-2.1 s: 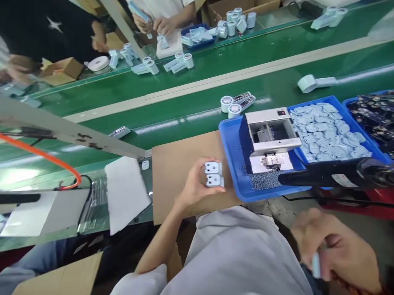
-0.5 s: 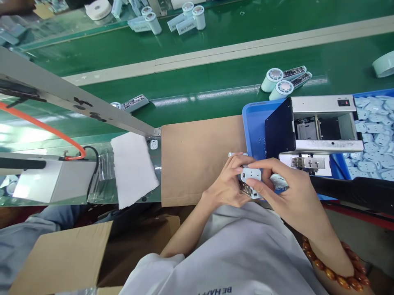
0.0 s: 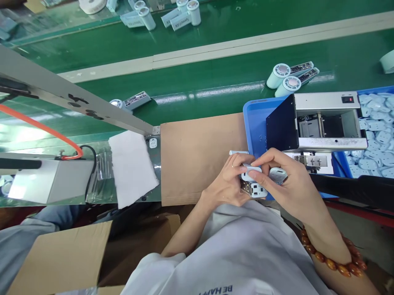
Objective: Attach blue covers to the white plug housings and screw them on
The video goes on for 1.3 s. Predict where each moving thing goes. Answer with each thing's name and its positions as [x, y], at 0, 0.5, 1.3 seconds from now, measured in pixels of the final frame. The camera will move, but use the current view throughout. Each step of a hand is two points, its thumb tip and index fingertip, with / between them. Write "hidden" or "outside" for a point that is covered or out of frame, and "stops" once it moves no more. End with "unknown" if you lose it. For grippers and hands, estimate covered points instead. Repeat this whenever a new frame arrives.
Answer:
pair of pale plastic housings: [254, 183] [255, 176] [252, 174]
small light blue cover: [251, 173] [254, 167] [254, 164]
small light blue cover: [278, 175] [296, 173] [274, 180]
right hand: [248, 166]/[254, 171] [274, 166]/[281, 164] [273, 174]/[266, 172]

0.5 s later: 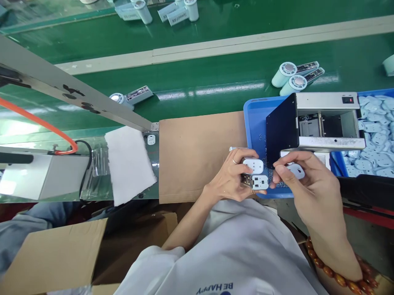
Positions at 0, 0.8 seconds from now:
small light blue cover: [295, 171] [274, 178]
right hand: [273, 164]/[280, 162] [273, 172]/[266, 170]

